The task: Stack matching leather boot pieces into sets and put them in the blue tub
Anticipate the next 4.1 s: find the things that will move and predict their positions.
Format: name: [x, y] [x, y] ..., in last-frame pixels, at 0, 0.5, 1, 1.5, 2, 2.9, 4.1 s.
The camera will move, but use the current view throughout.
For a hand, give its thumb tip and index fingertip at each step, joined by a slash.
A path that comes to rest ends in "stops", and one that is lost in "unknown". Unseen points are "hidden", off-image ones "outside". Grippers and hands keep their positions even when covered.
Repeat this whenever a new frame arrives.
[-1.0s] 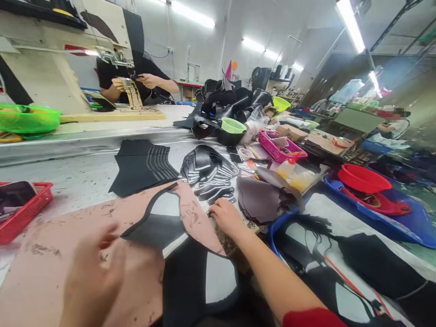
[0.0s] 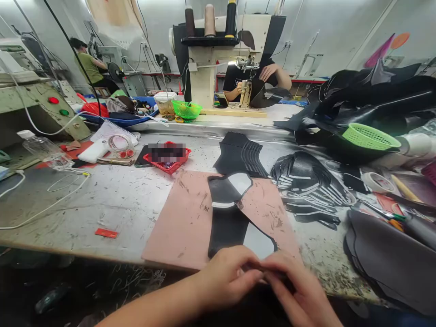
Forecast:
narrow black trim strip: [262, 270] [248, 273] [250, 273] [245, 265] [222, 263] [229, 258] [256, 262]
left hand: [258, 274]/[262, 267] [245, 275]/[252, 279] [243, 272]/[239, 270] [231, 301]/[240, 308] [207, 270]/[213, 264] [205, 267]/[213, 268] [230, 275]/[246, 264]
right hand: [275, 271]/[265, 267] [256, 269]/[249, 273] [263, 261]/[260, 274] [271, 293]/[257, 280] [223, 254]/[225, 260] [238, 253]/[245, 261] [270, 263]/[272, 271]

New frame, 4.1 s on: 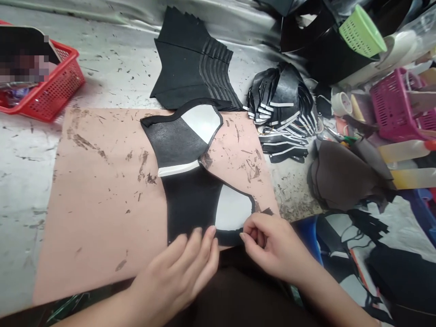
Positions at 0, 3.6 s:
narrow black trim strip: [230, 238] [252, 260]
left hand: [199, 265]/[218, 245] [234, 274]/[244, 233]
right hand: [247, 235]/[250, 244] [310, 276]/[294, 256]

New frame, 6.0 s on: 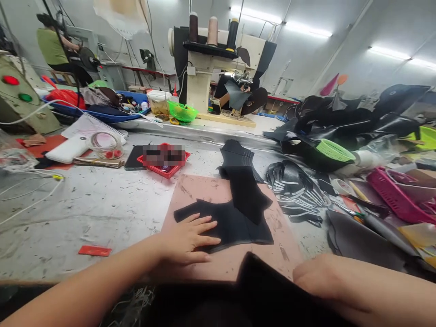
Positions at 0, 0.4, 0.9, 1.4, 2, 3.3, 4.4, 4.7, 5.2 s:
black leather boot upper with grey patches: hidden [253, 277] [234, 259] [260, 282] [255, 314] [225, 281] [223, 276] [232, 276] [236, 267]
black fabric boot panel: [228, 227] [212, 228] [232, 227] [226, 228] [226, 228] [225, 225] [220, 224] stops
black fabric boot panel: [247, 193] [248, 191] [244, 147] [237, 159] stops
left hand: [211, 255]/[221, 240] [231, 193]/[233, 198] [236, 149]/[232, 146] [254, 294]/[275, 273] [210, 312]/[221, 309] [189, 288]/[195, 282] [193, 289]/[204, 272] [204, 282]/[211, 269] [209, 285]/[220, 261]

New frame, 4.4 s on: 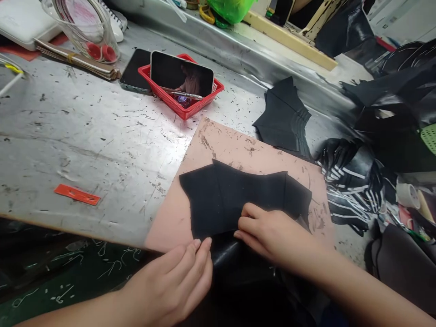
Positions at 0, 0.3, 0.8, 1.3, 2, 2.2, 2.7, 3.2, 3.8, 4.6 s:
black leather boot upper with grey patches: [238, 272] [250, 275] [256, 266] [259, 266] [268, 266] [269, 267] [289, 262] [290, 264] [299, 270] [307, 286]
black fabric boot panel: [242, 200] [239, 199] [241, 196] [241, 194] [247, 187] [243, 183] [254, 178] [255, 178] [266, 178] [260, 179]
left hand: [197, 278]/[214, 259] [211, 268]/[221, 253] [215, 269]/[234, 246] [222, 244]/[246, 235] [248, 232]/[265, 227] [251, 233]/[257, 227] [283, 219]/[283, 226] [272, 222]/[291, 227] [295, 231]/[288, 234] [288, 235]/[312, 235]
right hand: [238, 232]/[246, 238] [242, 231]/[257, 231] [263, 225]/[271, 239] [271, 223]/[278, 238] [285, 223]/[289, 236] [293, 231]/[302, 236] [312, 243]/[313, 251] [314, 241]/[313, 247] [325, 245]/[337, 267] [315, 243]/[323, 252]

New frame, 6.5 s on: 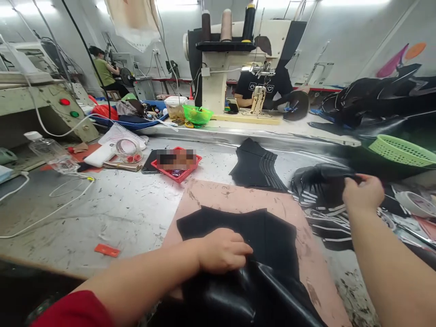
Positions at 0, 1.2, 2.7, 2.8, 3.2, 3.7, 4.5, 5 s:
black leather boot upper with grey patches: [249, 295] [207, 326] [207, 326] [207, 326] [207, 326] [207, 326] [207, 326] [274, 238]
black fabric boot panel: [242, 232] [208, 252] stops
U-shaped black leather toe piece: [332, 182] [271, 223] [285, 299] [268, 278] hidden outside [262, 283] [195, 228]
left hand: [242, 260]/[234, 262] [255, 271]/[264, 283] unknown
right hand: [346, 174]/[344, 171] [270, 262]/[265, 273] outside/[314, 297] [357, 326]/[307, 291] outside outside outside unknown

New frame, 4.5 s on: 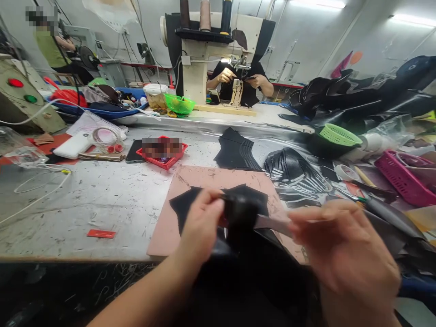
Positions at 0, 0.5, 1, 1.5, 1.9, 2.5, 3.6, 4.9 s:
black leather boot upper with grey patches: [249, 277] [264, 200] [277, 140] [241, 183] [244, 199] [247, 208] [244, 207] hidden
black fabric boot panel: [198, 202] [198, 202] [219, 172] [233, 152] [236, 166] [236, 172] [235, 175] hidden
U-shaped black leather toe piece: [240, 213] [188, 198] [183, 229] [196, 211] [197, 208] [195, 208] [194, 210] hidden
left hand: [224, 203]/[225, 203] [156, 182]/[155, 179] [198, 166]/[201, 171] [234, 252]/[234, 223] [219, 250]/[231, 235] [228, 248]/[237, 232] [239, 257]/[240, 233] unknown

